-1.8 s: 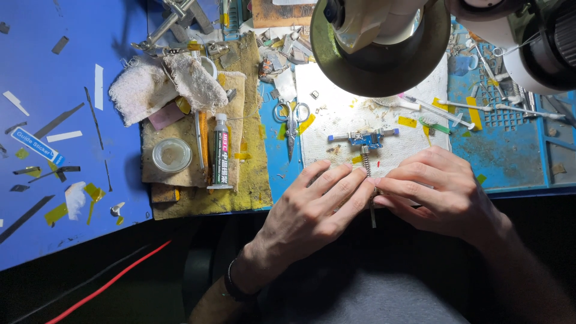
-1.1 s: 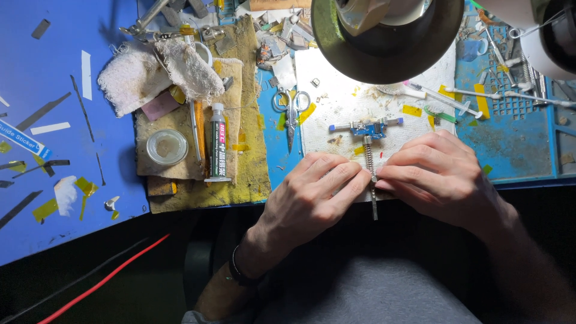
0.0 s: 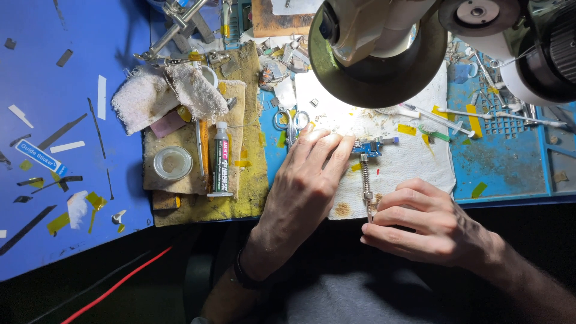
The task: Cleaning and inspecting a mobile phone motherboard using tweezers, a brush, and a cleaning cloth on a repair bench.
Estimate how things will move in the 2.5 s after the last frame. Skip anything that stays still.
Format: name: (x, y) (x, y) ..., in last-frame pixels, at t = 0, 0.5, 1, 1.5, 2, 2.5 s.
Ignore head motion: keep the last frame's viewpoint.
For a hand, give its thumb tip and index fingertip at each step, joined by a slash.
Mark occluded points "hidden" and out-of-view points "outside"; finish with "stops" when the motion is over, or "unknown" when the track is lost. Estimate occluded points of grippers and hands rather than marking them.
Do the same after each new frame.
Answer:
metal clamp holder with blue circuit board: (364, 160) (367, 169) (367, 169) (365, 178) (365, 186) (361, 186)
left hand: (343, 157)/(351, 135) (344, 162)/(355, 143) (344, 160)/(352, 142) (342, 164)/(352, 152) (348, 167)/(348, 161) (335, 164)/(339, 166)
right hand: (362, 238)/(367, 228) (362, 247)/(361, 227) (364, 237)/(362, 223) (359, 261)/(357, 234) (364, 264)/(363, 234) (364, 245)/(362, 231)

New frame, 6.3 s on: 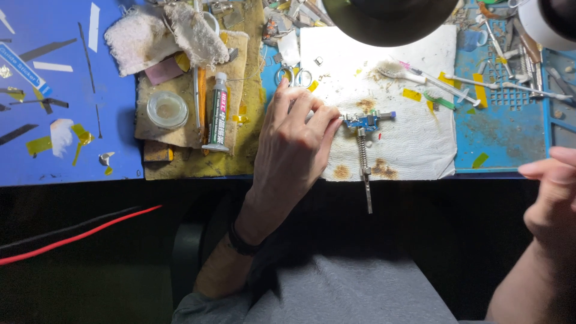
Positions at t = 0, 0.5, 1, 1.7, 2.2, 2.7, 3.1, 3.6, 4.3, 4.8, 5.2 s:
metal clamp holder with blue circuit board: (362, 136) (360, 135) (359, 130) (364, 133) (373, 133) (379, 121) (377, 126) (370, 136) stops
metal scalpel: hidden hidden hidden hidden hidden hidden hidden hidden (353, 203) (413, 192) (409, 195)
left hand: (340, 118)/(333, 119) (340, 117)/(337, 110) (343, 142)/(358, 113) (371, 165)/(358, 101) (345, 202)/(346, 188) outside outside unknown

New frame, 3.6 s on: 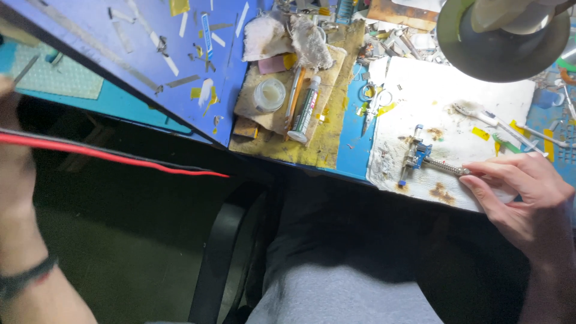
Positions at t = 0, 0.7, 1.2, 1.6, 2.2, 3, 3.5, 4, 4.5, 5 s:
metal scalpel: hidden (418, 208) (474, 215) (471, 217) (532, 201) (542, 183) (523, 188) (517, 172) (519, 169) (565, 188)
small round clear flux jar: (270, 95) (270, 95) (270, 95) (270, 95) (270, 95) (394, 142) (433, 159) (431, 155) (426, 153) (258, 78)
right hand: (466, 174)/(471, 165) (419, 234)/(443, 214) (495, 231)/(501, 217) (509, 243)/(509, 234) (561, 210)/(520, 223) (569, 182)/(553, 187) (495, 167)/(488, 173) (479, 156)/(482, 159) (528, 160)/(528, 167) outside/(557, 187)

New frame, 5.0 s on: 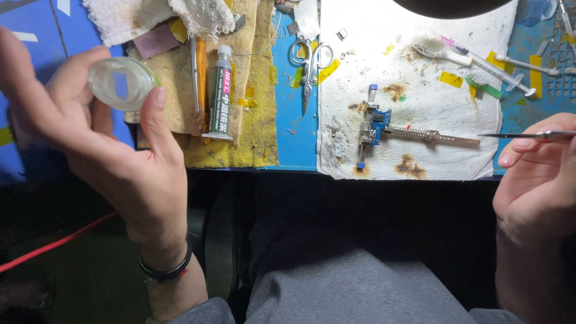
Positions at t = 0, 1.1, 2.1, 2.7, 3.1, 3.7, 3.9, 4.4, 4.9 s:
metal clamp holder with blue circuit board: (392, 131) (387, 130) (388, 130) (378, 135) stops
metal scalpel: (553, 136) (433, 192) (429, 193) (438, 205) (436, 205) (427, 205) stops
small round clear flux jar: (122, 84) (160, 84) stops
left hand: (152, 85)/(12, 61) (384, 162)/(362, 124) (381, 167)/(360, 119) (383, 180)/(355, 137) stops
right hand: (575, 134)/(544, 134) (416, 184)/(423, 180) (415, 188)/(426, 186) (421, 201)/(438, 197) (420, 204)/(439, 199) (411, 203)/(423, 198) (411, 200)/(421, 198) stops

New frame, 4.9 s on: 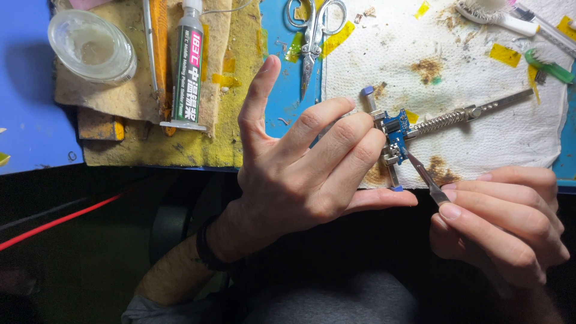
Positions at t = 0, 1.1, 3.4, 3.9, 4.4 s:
metal clamp holder with blue circuit board: (414, 131) (415, 132) (423, 144) stops
metal scalpel: (459, 225) (457, 224) hidden (528, 101) (524, 96)
left hand: (423, 201)/(374, 135) (420, 201)/(375, 135) (409, 183)/(386, 130) (409, 186)/(385, 128) (413, 198)/(386, 126)
right hand: (438, 214)/(452, 213) (438, 214)/(451, 214) outside/(559, 133) (545, 116)/(546, 101) (548, 119)/(548, 105)

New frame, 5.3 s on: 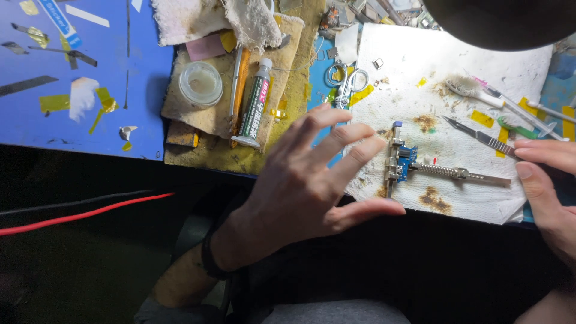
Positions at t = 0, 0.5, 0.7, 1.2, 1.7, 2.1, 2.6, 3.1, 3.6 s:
stained white cleaning cloth: (218, 18) (250, 23) (246, 28) (231, 159) (430, 265) (464, 312) (432, 256) (490, 224) (438, 237)
left hand: (401, 205)/(376, 140) (215, 19)/outside (250, 29)/(228, 20) (280, 177)/(296, 184) (383, 321)/(357, 250) outside/(409, 290) (411, 290)/(391, 252) (462, 295)/(482, 265) (433, 291)/(480, 282)
right hand: (524, 162)/(519, 154) (516, 160)/(516, 154) (517, 159)/(515, 154) (555, 196)/(559, 169) (469, 286)/(481, 255) outside/(502, 289) (428, 270)/(473, 221) (481, 250)/(564, 183) (444, 303)/(480, 231)

